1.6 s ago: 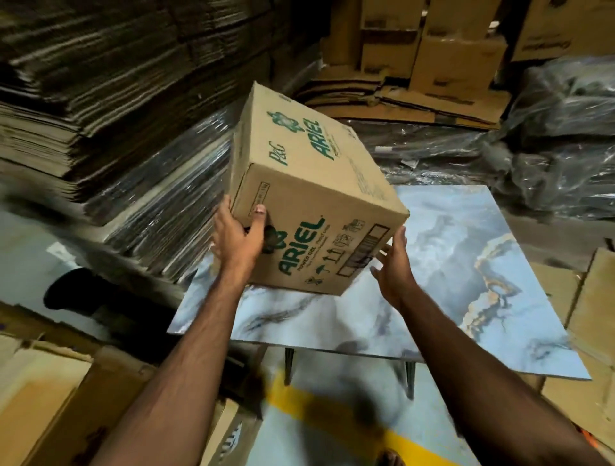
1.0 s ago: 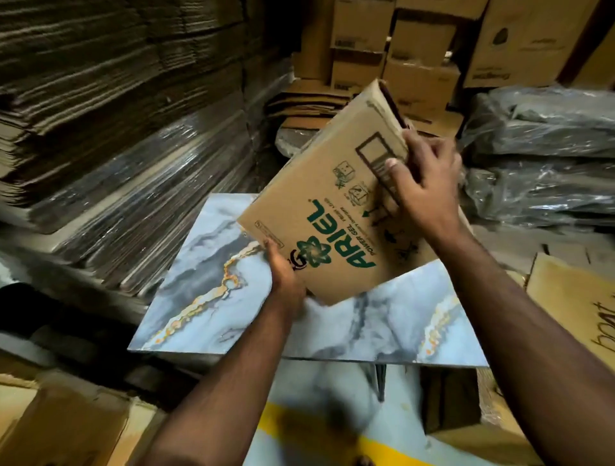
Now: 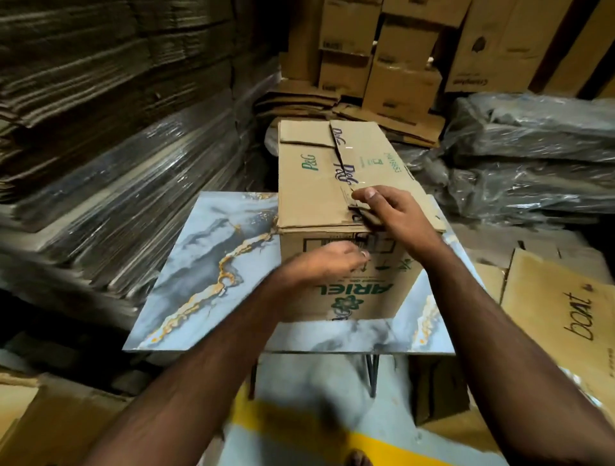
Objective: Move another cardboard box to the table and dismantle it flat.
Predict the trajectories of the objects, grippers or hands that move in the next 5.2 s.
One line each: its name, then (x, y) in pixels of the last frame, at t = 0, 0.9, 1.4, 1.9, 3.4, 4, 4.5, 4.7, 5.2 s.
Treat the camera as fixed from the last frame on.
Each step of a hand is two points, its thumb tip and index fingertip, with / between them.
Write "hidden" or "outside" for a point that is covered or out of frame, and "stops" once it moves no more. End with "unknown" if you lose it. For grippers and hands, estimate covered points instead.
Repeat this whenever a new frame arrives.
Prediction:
Ariel cardboard box: (348, 216) (350, 223) (351, 219) (353, 217) (358, 224) (359, 222) (358, 223) (350, 224) (346, 206)
left hand: (365, 253)/(365, 260) (377, 197)/(305, 180) (345, 155)/(324, 170) (338, 146)/(321, 169) (307, 193)/(294, 175) (315, 182)/(299, 169) (321, 160)/(298, 150) (310, 154)/(295, 145) (316, 153)/(296, 136)
right hand: (368, 191)/(355, 195) (390, 124)/(377, 141) (341, 187)/(341, 183) (334, 178)/(349, 165) (311, 147)/(322, 165) (398, 208)/(415, 166) (372, 191)/(365, 167) (369, 186)/(358, 155) (359, 147)/(360, 114)

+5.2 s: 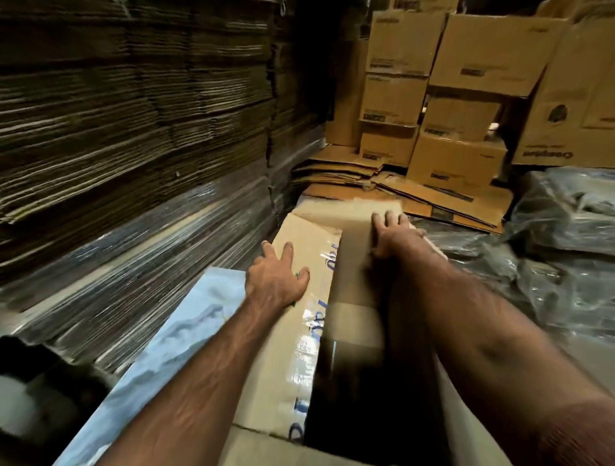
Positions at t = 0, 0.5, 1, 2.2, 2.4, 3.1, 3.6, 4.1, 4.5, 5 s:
Ariel cardboard box: (341, 336) (347, 352) (344, 380) (326, 380) (323, 385) (338, 322) (350, 340) (365, 361) (373, 351) (386, 327)
left hand: (303, 266)/(284, 240) (306, 269)/(287, 254) (357, 315)/(349, 311) (257, 298)/(254, 297) (262, 297)/(259, 300) (253, 260)/(249, 264) (281, 190)/(235, 144) (296, 153)/(294, 148) (292, 158)/(290, 156) (298, 156)/(294, 151)
right hand: (370, 254)/(375, 211) (372, 250)/(381, 238) (379, 320)/(386, 309) (395, 307)/(422, 282) (413, 328)/(429, 325) (431, 284)/(444, 282) (455, 335)/(470, 330) (405, 340)/(428, 284) (328, 322)/(333, 273) (319, 347)/(331, 305)

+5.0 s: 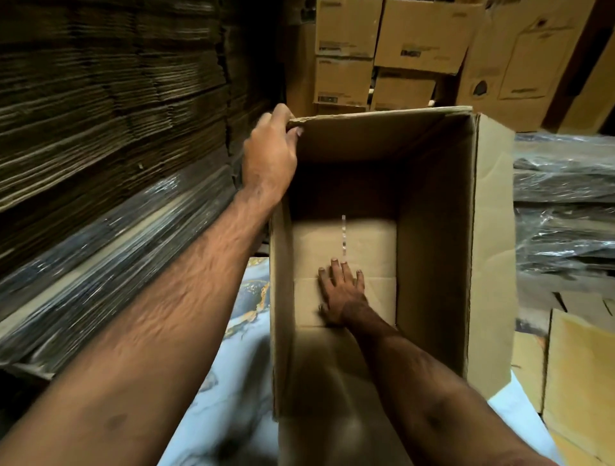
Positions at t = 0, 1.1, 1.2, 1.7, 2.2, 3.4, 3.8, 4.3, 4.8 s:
Ariel cardboard box: (380, 269) (392, 207) (403, 213) (405, 225) (362, 247) (305, 312) (334, 357) (345, 363) (339, 372)
left hand: (295, 124)/(289, 121) (257, 31)/(248, 38) (266, 34)/(260, 41) (272, 34)/(268, 39) (269, 75)/(265, 71) (223, 314)/(224, 306) (274, 419)/(274, 406) outside (218, 452)/(257, 456)
right hand: (319, 304)/(323, 266) (330, 283)/(341, 278) (329, 257)/(330, 247) (331, 186)/(330, 169) (334, 151)/(332, 83) (265, 283)/(265, 267) (285, 351)/(281, 335) (262, 398)/(257, 379) (238, 406)/(255, 393)

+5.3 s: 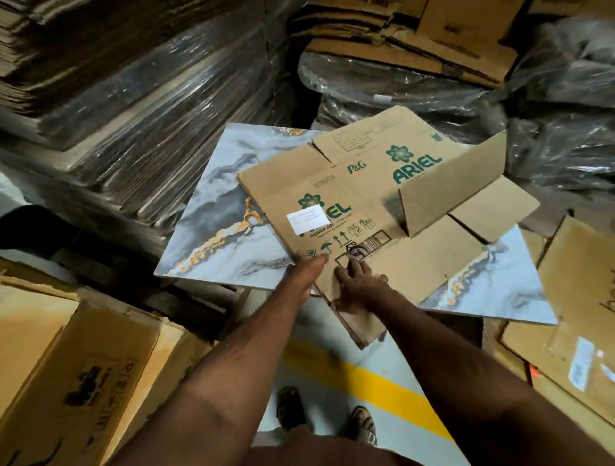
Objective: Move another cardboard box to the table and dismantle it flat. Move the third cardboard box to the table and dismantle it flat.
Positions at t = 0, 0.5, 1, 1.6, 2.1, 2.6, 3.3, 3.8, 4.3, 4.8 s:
Ariel cardboard box: (380, 211) (391, 203) (402, 189) (409, 187) (538, 174) (603, 266) (564, 310) (559, 320) stops
left hand: (327, 256)/(311, 256) (344, 234)/(351, 247) (359, 206)/(362, 210) (439, 249)/(437, 237) (569, 211)/(580, 198) outside (605, 348)/(614, 352) outside (487, 317)/(472, 290) outside
right hand: (331, 308)/(338, 266) (382, 278)/(384, 243) (500, 287)/(488, 253) (613, 297)/(600, 280) outside outside outside outside (534, 311)/(510, 291) outside

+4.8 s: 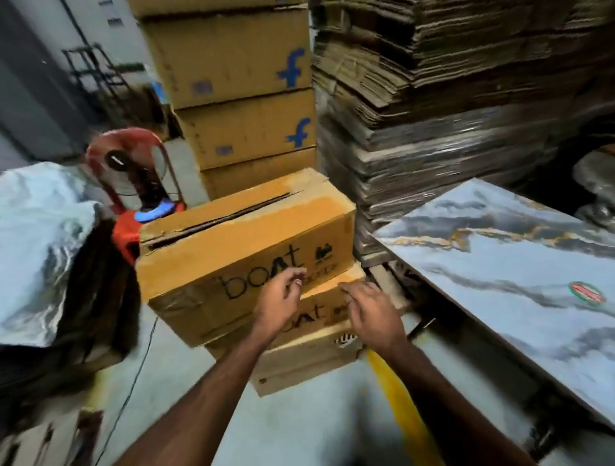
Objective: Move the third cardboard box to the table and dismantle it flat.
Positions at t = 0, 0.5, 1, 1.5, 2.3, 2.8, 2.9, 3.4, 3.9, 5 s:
orange-brown boAt cardboard box: (248, 252) (248, 252) (285, 249) (296, 254) (305, 200) (404, 208) (436, 224) (534, 267) (610, 256) outside
left hand: (297, 280)/(307, 270) (218, 253)/(217, 242) (158, 211)/(155, 215) (156, 221)/(160, 223) (155, 123)/(164, 125) (294, 125)/(291, 125) (339, 134)/(338, 134) (513, 178)/(513, 181) (571, 194)/(589, 163) outside
right hand: (353, 303)/(340, 288) (248, 270)/(241, 239) (210, 285)/(221, 253) (156, 311)/(174, 275) (162, 228)/(195, 183) (322, 229)/(380, 180) (383, 241)/(454, 195) outside outside outside

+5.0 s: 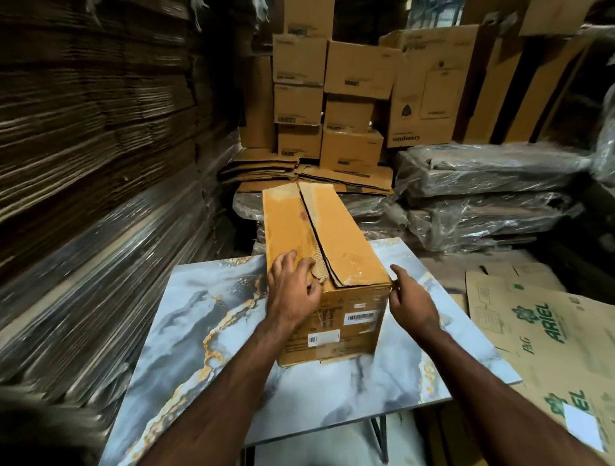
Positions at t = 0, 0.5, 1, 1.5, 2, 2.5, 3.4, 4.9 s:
orange-brown boAt cardboard box: (325, 274) (327, 268) (307, 267) (265, 273) (290, 259) (314, 276) (304, 281) (310, 272)
left hand: (316, 278)/(312, 256) (364, 298)/(347, 260) (329, 285)/(313, 256) (216, 306)/(215, 300) (246, 317)/(270, 302) (293, 355)/(318, 356) (269, 275)/(263, 273) (308, 260)/(263, 258)
right hand: (395, 289)/(392, 266) (392, 323)/(386, 316) (378, 315)/(367, 335) (328, 277)/(315, 284) (320, 238)/(315, 223) (325, 287)/(316, 287) (323, 271)/(310, 285) (307, 261)/(304, 261)

